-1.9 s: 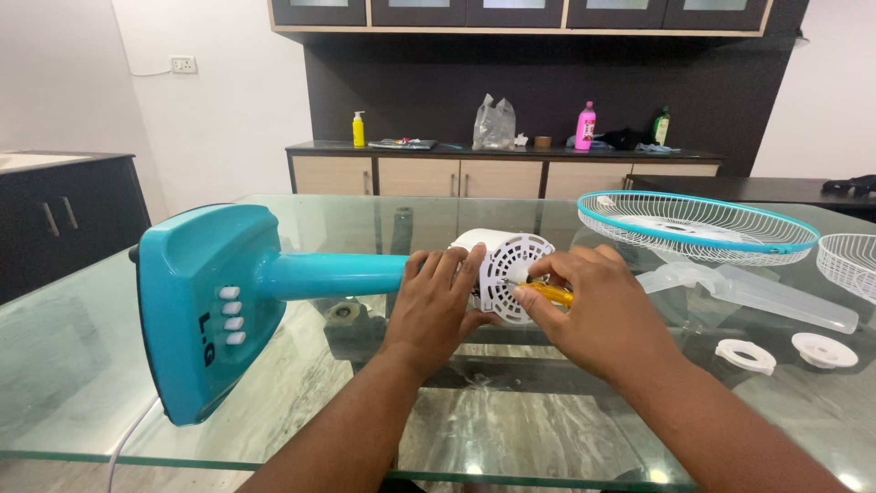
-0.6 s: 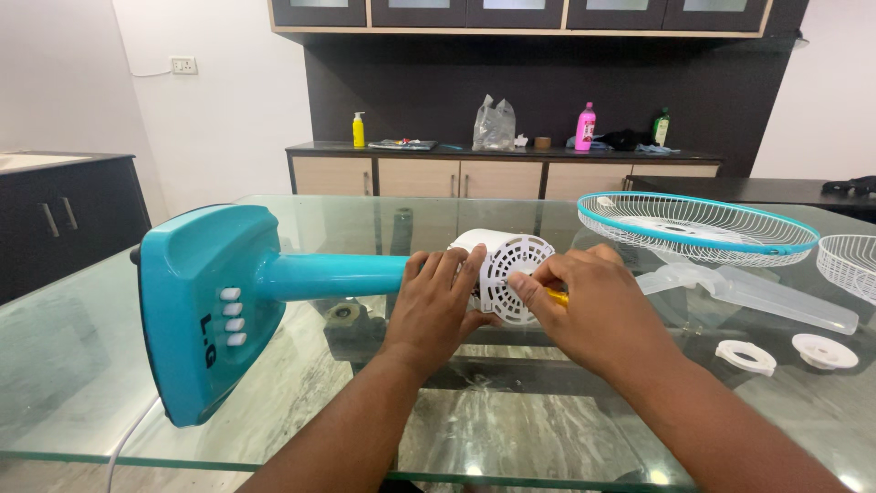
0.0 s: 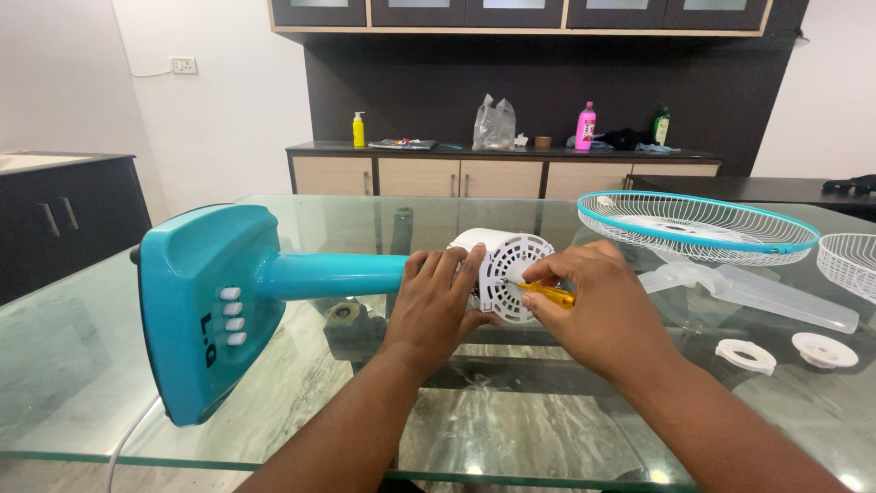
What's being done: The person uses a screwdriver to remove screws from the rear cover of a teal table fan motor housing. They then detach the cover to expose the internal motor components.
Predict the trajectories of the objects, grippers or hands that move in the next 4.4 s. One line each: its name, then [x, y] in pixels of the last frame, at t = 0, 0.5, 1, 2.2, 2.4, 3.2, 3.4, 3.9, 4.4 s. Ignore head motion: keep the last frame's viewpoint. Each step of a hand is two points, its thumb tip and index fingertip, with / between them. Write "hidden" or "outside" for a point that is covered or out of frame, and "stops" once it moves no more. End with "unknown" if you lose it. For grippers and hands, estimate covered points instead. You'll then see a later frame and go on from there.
yellow-handled screwdriver: [546, 292] [552, 295] [544, 299] [515, 250] [513, 245] [519, 245] stops
right hand: [526, 299]/[528, 275] [526, 296]/[529, 282] [524, 307]/[529, 288] [506, 292]/[511, 283] stops

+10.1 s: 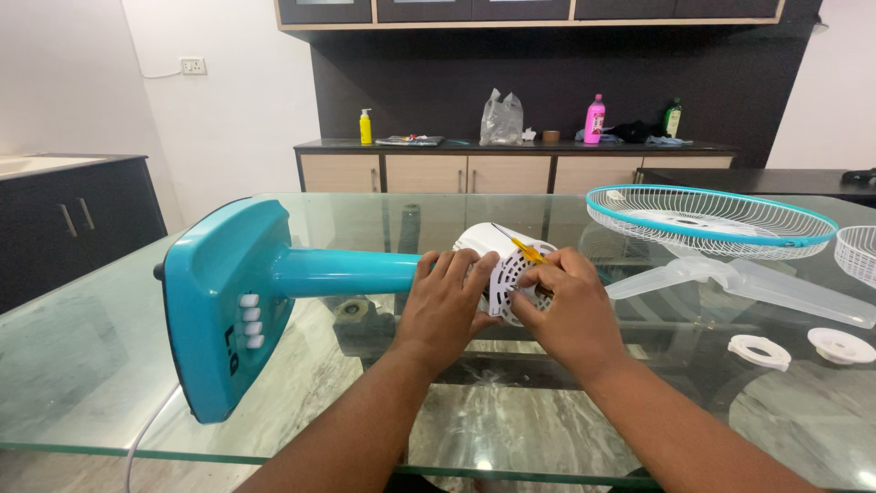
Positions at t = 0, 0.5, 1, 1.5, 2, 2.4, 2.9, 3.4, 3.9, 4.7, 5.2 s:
yellow-handled screwdriver: [527, 251] [526, 252] [525, 255] [528, 253] [533, 251] [528, 252] [526, 252] [560, 241] [689, 271] [780, 279] [755, 291]
small metal screw: [515, 288] [515, 287] [515, 288] [514, 288] [518, 291] [517, 291] [530, 288] [544, 285] hidden hidden hidden
right hand: [517, 298]/[525, 287] [515, 300]/[526, 290] [517, 299]/[526, 293] [517, 298]/[525, 290] [517, 303]/[528, 290] [516, 300]/[526, 294] [515, 299]/[527, 294] [549, 294]/[562, 287] [661, 274]/[663, 257] [752, 298]/[758, 293] [737, 326]/[748, 323]

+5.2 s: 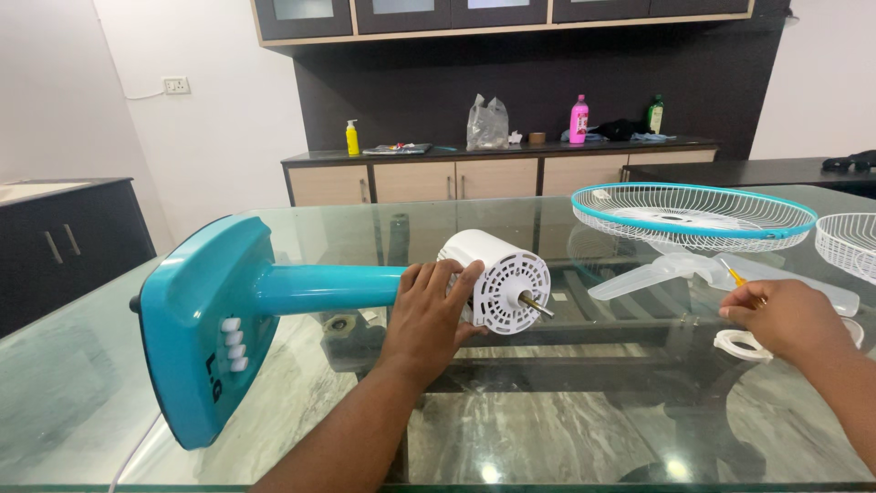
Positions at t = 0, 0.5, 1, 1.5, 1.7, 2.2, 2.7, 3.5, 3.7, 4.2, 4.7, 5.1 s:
yellow-handled screwdriver: [739, 281] [717, 290] [718, 289] [722, 288] [724, 264] [579, 282] [572, 292] [567, 291] [565, 290] [551, 286] [542, 282] [538, 281]
right hand: [725, 317]/[735, 314] [705, 321]/[709, 318] [706, 322]/[712, 316] [711, 322]/[710, 308] [737, 286]/[719, 278] [579, 287]/[585, 285] [570, 291]/[570, 290] [566, 286]/[570, 306] [565, 285]/[569, 314] [554, 277]/[545, 303] [543, 281]/[559, 319] [546, 278]/[551, 296]

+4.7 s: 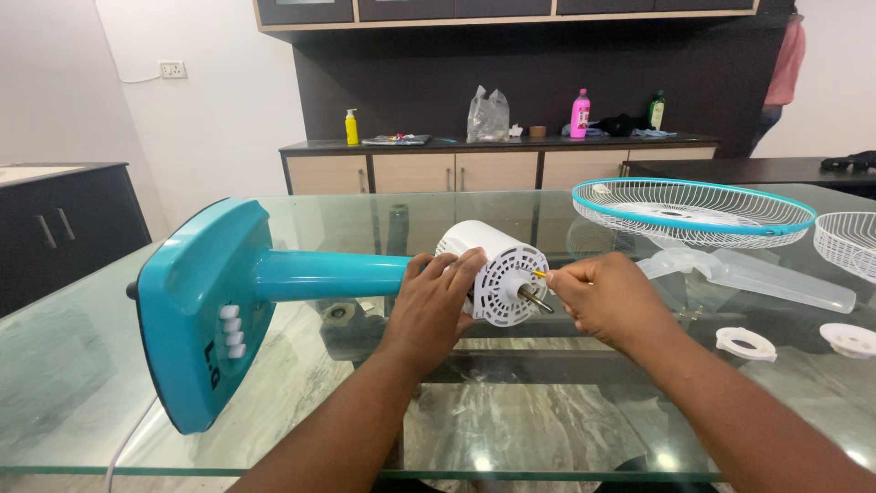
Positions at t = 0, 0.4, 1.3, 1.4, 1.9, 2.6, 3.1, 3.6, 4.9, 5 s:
yellow-handled screwdriver: [545, 275] [541, 274] [562, 280] [559, 279] [553, 274] [553, 276] [570, 274] [569, 274] [571, 284] [571, 283]
right hand: [546, 274]/[561, 312] [549, 272]/[554, 289] [553, 282]/[551, 269] [552, 282]/[550, 268] [557, 261]/[553, 287] [559, 264]/[571, 297] [549, 270]/[563, 273] [553, 274]/[557, 265] [554, 284]/[563, 273] [554, 284]/[561, 272]

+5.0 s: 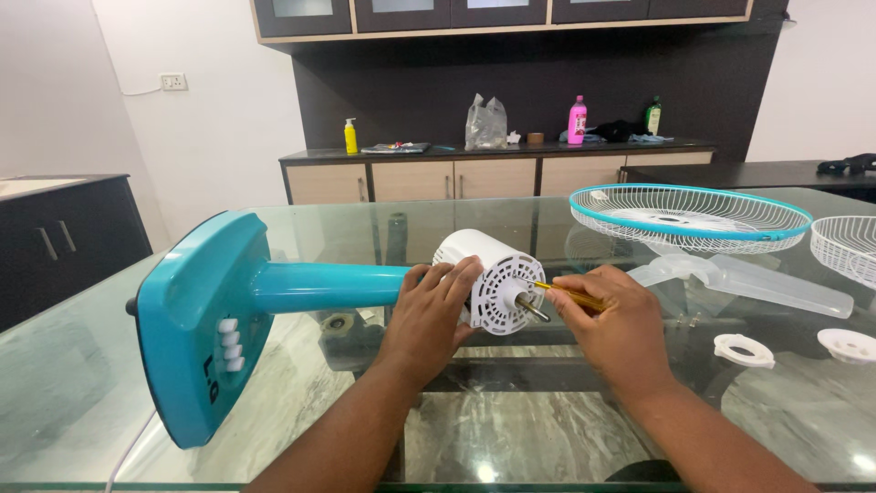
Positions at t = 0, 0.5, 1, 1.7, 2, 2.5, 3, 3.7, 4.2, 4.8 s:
left hand: [474, 329]/[477, 265] [474, 330]/[476, 265] [473, 333]/[477, 266] [473, 331]/[475, 265] [472, 330]/[476, 267] [470, 329]/[476, 265] [473, 328]/[474, 267] [502, 271]/[468, 234] [496, 267]/[470, 231] [497, 276]/[472, 235]
right hand: [551, 295]/[558, 282] [545, 290]/[551, 282] [549, 291]/[560, 296] [554, 289]/[556, 308] [549, 299]/[555, 285] [551, 295]/[555, 287] [548, 292]/[550, 290] [550, 278]/[553, 285] [539, 286]/[545, 278] [541, 291]/[551, 283]

